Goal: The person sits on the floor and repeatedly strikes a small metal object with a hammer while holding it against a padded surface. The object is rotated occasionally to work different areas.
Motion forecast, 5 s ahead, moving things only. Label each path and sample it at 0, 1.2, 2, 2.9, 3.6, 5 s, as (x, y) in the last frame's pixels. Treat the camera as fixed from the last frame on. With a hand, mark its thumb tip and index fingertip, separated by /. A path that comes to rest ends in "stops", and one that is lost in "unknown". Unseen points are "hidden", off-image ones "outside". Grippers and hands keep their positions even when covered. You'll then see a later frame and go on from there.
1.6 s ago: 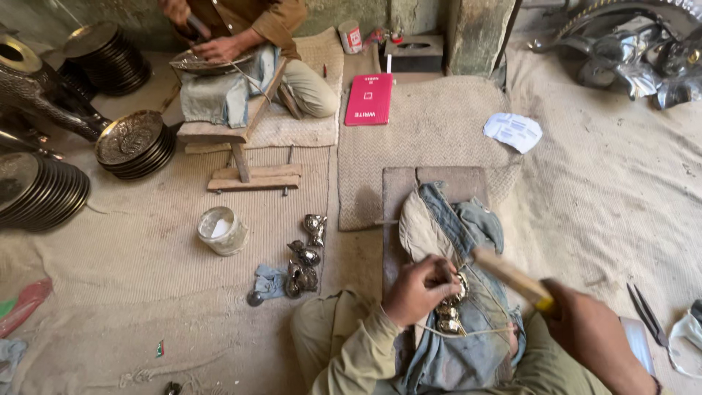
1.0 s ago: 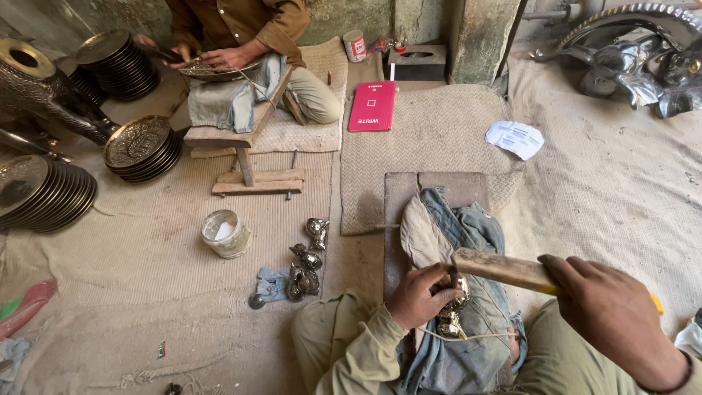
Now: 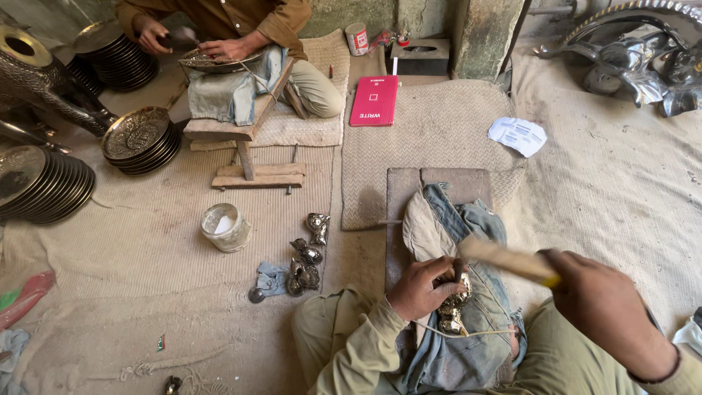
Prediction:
wooden striking stick with yellow handle: (543, 272) (547, 276) (543, 280) (576, 300) (554, 300) (549, 303)
small metal punch: (457, 271) (457, 278) (450, 272) (460, 288) (462, 290) (464, 294)
left hand: (466, 290)/(463, 271) (464, 294)/(467, 272) (464, 292)/(457, 276) (468, 302)/(464, 280) (470, 303)/(467, 281) (468, 305)/(468, 286)
right hand: (551, 281)/(542, 259) (546, 287)/(538, 258) (556, 287)/(538, 265) (562, 304)/(564, 270) (550, 311)/(544, 278) (551, 313)/(543, 279)

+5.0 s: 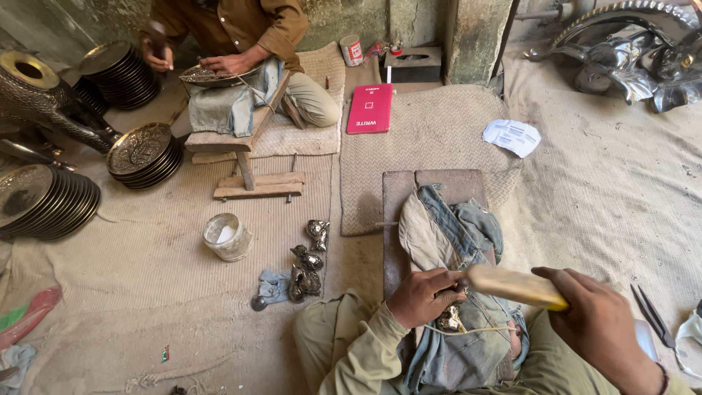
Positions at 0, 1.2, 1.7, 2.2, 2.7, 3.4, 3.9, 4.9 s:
wooden striking stick with yellow handle: (543, 293) (559, 299) (556, 307) (490, 285) (475, 273) (516, 288) (521, 250) (475, 239)
small metal punch: (460, 287) (455, 287) (462, 287) (435, 263) (438, 271) (414, 278) (428, 272) (425, 267)
left hand: (464, 298)/(463, 279) (465, 296)/(466, 277) (467, 299)/(465, 282) (436, 275)/(434, 262) (445, 280)/(444, 259) (436, 285)/(421, 273) (449, 278)/(434, 272) (449, 273)/(434, 269)
right hand: (546, 303)/(536, 270) (559, 304)/(556, 275) (564, 320)/(557, 288) (475, 314)/(481, 290) (459, 299)/(472, 279) (523, 300)/(506, 260) (538, 257)/(481, 220) (481, 252)/(433, 219)

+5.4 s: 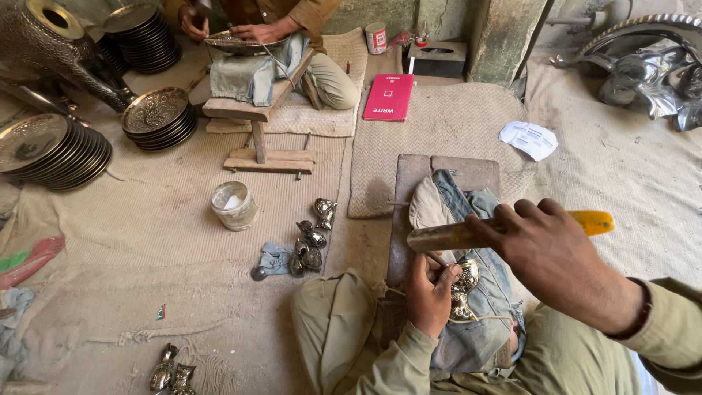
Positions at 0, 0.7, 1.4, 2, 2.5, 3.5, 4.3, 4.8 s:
wooden striking stick with yellow handle: (510, 232) (502, 230) (505, 233) (546, 260) (528, 264) (530, 267) (538, 268) (536, 272)
small metal punch: (437, 259) (436, 260) (435, 262) (438, 275) (440, 285) (440, 284) (442, 284) (439, 289)
left hand: (456, 266)/(443, 254) (459, 268)/(446, 261) (459, 271)/(444, 263) (460, 279)/(447, 274) (458, 278)/(442, 266) (461, 276)/(447, 263) (461, 277)/(450, 269) (457, 279)/(447, 271)
right hand: (506, 245)/(464, 211) (513, 239)/(465, 207) (510, 246)/(466, 211) (549, 270)/(504, 225) (531, 274)/(485, 241) (525, 282)/(486, 239) (534, 283)/(496, 244) (536, 285)/(496, 248)

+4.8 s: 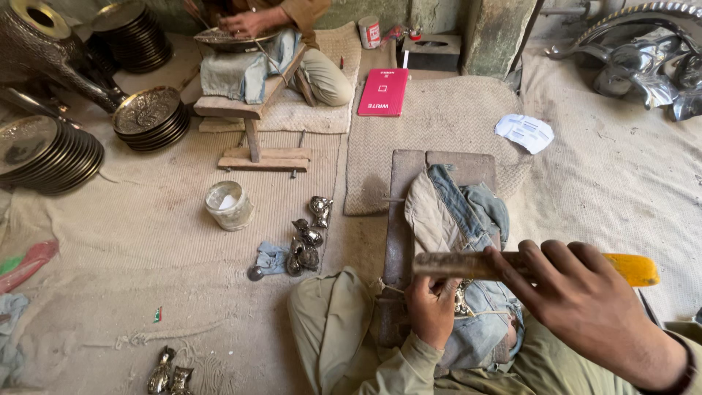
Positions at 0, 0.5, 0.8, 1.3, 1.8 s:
wooden striking stick with yellow handle: (535, 267) (535, 274) (554, 273) (556, 289) (554, 291)
right hand: (535, 280)/(494, 243) (544, 292)/(499, 245) (569, 284)/(524, 237) (570, 298)/(535, 262) (567, 304)/(536, 262)

